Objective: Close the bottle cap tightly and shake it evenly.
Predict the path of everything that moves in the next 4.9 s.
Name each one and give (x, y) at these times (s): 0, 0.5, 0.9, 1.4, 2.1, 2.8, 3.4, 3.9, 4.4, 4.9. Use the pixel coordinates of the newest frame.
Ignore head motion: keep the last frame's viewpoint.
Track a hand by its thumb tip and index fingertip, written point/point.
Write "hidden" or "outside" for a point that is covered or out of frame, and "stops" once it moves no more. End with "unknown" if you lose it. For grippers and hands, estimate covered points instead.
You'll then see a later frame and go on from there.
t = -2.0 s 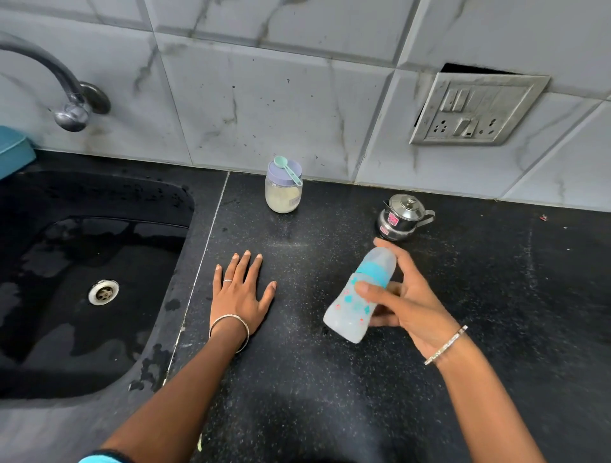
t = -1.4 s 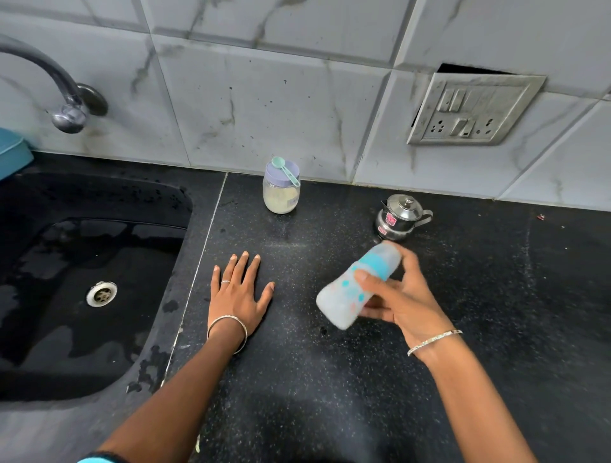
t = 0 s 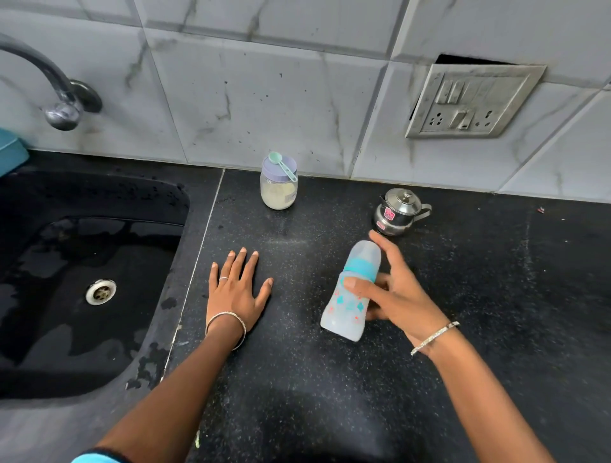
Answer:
baby bottle with blue collar: (351, 291) (372, 261) (361, 279) (384, 260) (364, 278) (367, 270) (368, 268) (363, 267) (357, 287) (362, 290)
right hand: (348, 281)/(367, 232) (370, 253)/(397, 223) (362, 262)/(382, 226) (381, 250)/(411, 225) (363, 262)/(383, 229) (366, 256)/(385, 219) (366, 255)/(383, 217) (370, 257)/(371, 248) (369, 268)/(331, 265) (361, 272)/(330, 268)

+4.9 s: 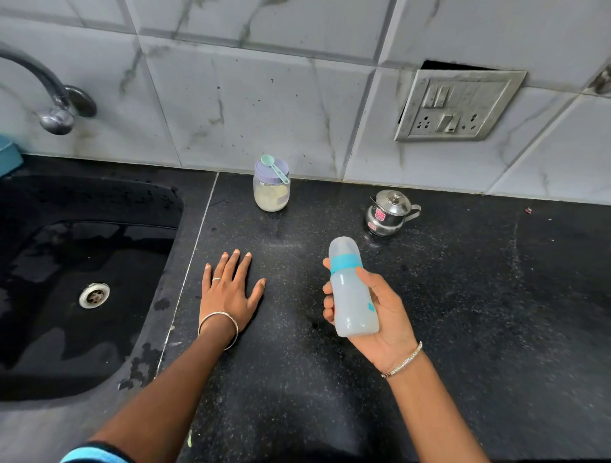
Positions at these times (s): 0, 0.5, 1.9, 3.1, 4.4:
baby bottle with blue collar: (351, 287) (355, 290) (360, 297) (379, 291) (376, 282)
right hand: (350, 269)/(321, 266) (357, 270)/(345, 255) (355, 274)/(373, 236) (380, 265)/(396, 239) (380, 264)/(396, 238)

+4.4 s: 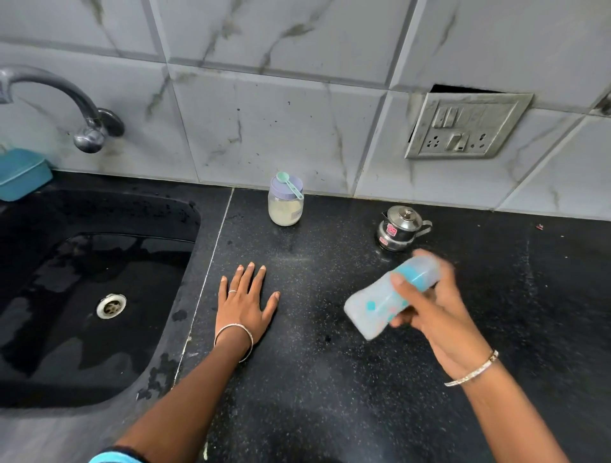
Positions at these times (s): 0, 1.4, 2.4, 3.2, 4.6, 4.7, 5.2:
baby bottle with blue collar: (391, 296) (385, 301) (389, 250) (381, 254) (418, 261) (448, 246) (408, 280)
left hand: (275, 291)/(261, 266) (398, 238)/(398, 243) (383, 185)/(367, 182) (371, 200)/(372, 190) (278, 293)/(265, 272) stops
right hand: (396, 278)/(411, 253) (405, 267)/(355, 268) (372, 283)/(391, 243) (367, 262)/(363, 255) (401, 276)/(397, 254) (446, 248)/(437, 229) (386, 299)/(387, 267)

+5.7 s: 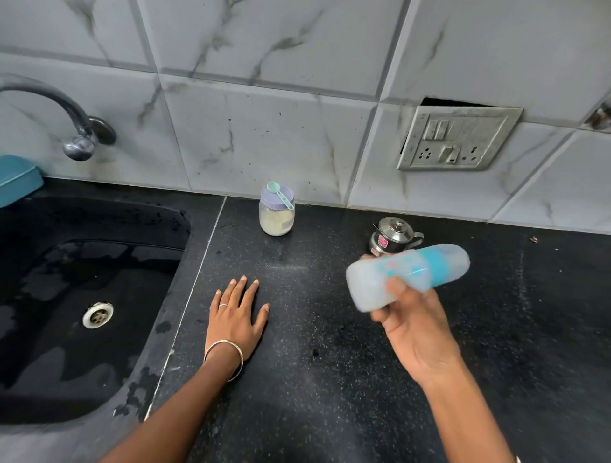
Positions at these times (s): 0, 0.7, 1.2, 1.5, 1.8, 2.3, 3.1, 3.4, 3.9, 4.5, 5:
baby bottle with blue collar: (407, 276) (372, 302) (382, 295) (384, 291) (404, 284) (396, 290) (379, 303) (390, 285) (394, 285) (411, 294) (388, 288)
right hand: (384, 287)/(388, 265) (359, 311)/(358, 283) (370, 298)/(368, 279) (375, 293)/(369, 276) (404, 282)/(394, 268) (393, 281)/(382, 269) (372, 299)/(364, 278) (390, 278)/(381, 260) (410, 274)/(380, 258) (426, 280)/(381, 275) (402, 279)/(370, 272)

